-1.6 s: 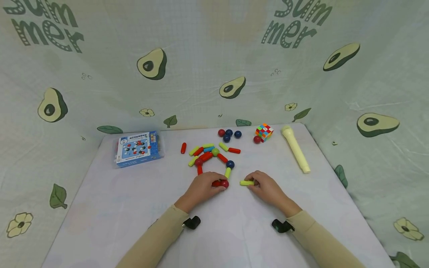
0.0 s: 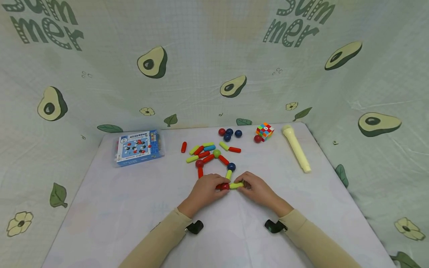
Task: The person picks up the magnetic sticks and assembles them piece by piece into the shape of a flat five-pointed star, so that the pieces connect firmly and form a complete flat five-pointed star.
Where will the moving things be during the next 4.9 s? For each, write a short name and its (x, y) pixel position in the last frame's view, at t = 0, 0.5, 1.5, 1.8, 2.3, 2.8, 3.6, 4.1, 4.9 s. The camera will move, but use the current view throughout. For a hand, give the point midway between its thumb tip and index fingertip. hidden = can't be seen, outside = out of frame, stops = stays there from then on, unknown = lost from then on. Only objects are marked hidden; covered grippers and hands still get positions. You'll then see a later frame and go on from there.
red magnetic stick: (235, 150) (235, 150) (235, 151) (237, 154) (236, 156) (241, 161) (243, 171) stops
right hand: (238, 188) (242, 173) (238, 153) (240, 156) (234, 157) (240, 164) (242, 174) stops

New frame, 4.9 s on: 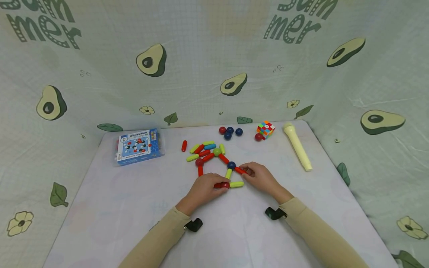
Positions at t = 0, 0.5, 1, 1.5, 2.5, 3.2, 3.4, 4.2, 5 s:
dark blue magnetic ball: (239, 132) (239, 132) (239, 132) (239, 132) (238, 134) (244, 149) (245, 155) (253, 175) (252, 182)
right hand: (242, 173) (242, 173) (247, 163) (245, 145) (240, 135) (244, 150) (246, 157) (254, 176) (253, 184)

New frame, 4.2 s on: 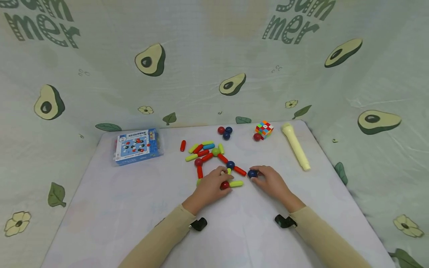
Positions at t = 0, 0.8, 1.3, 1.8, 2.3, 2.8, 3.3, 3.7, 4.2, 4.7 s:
dark blue magnetic ball: (252, 174) (251, 181) (246, 182) (246, 182) (246, 181) (246, 181) (247, 181) (247, 180) (246, 179) (247, 182)
left hand: (234, 187) (236, 186) (234, 186) (234, 184) (237, 173) (243, 173) (242, 173) (240, 173) (239, 174) (239, 176)
right hand: (253, 176) (251, 184) (247, 184) (248, 184) (248, 184) (248, 184) (248, 184) (248, 183) (248, 182) (248, 185)

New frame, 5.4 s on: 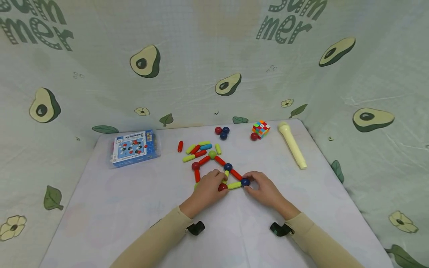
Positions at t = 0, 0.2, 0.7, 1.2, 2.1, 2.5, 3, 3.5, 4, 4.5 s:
magnetic stick-and-ball pentagon frame: (212, 172) (212, 172) (220, 168) (221, 166) (215, 169) (209, 171) stops
lime green magnetic stick: (234, 185) (234, 186) (236, 187) (228, 189) (222, 194) (215, 196) stops
red magnetic stick: (237, 175) (237, 175) (242, 178) (237, 183) (230, 188) (223, 190) stops
dark blue magnetic ball: (245, 182) (245, 183) (247, 189) (238, 195) (229, 199) (222, 202) stops
lime green magnetic stick: (219, 149) (219, 149) (219, 149) (219, 149) (219, 149) (219, 149) (219, 149) (220, 148) (238, 155) (250, 163)
light blue magnetic stick: (206, 147) (206, 147) (206, 147) (206, 147) (206, 147) (206, 147) (206, 147) (206, 147) (227, 150) (238, 159)
left hand: (229, 189) (228, 189) (228, 187) (228, 182) (234, 177) (227, 179) stops
right hand: (246, 185) (246, 186) (249, 191) (240, 199) (241, 185) (240, 166) (228, 149) (222, 149) (240, 156) (250, 165)

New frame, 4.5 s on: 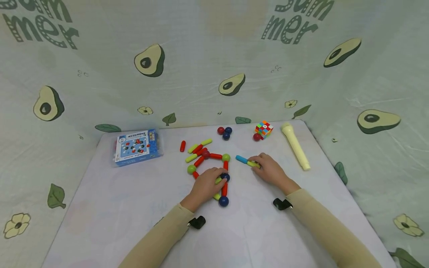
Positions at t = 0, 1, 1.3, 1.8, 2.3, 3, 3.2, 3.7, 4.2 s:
lime green magnetic stick: (253, 164) (255, 166) (253, 175) (261, 167) (249, 173) (235, 177) stops
light blue magnetic stick: (241, 159) (242, 163) (241, 169) (249, 166) stops
right hand: (253, 165) (255, 166) (254, 176) (260, 167) (250, 174) (237, 179) (236, 178) (246, 170) (250, 171)

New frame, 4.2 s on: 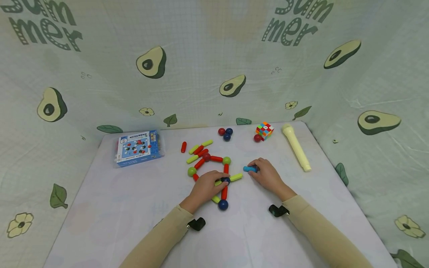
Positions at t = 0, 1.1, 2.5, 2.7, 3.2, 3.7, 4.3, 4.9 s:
light blue magnetic stick: (250, 169) (237, 164) stops
right hand: (250, 171) (237, 165) (236, 166) (236, 166) (238, 162) (239, 149) (230, 140) (225, 140)

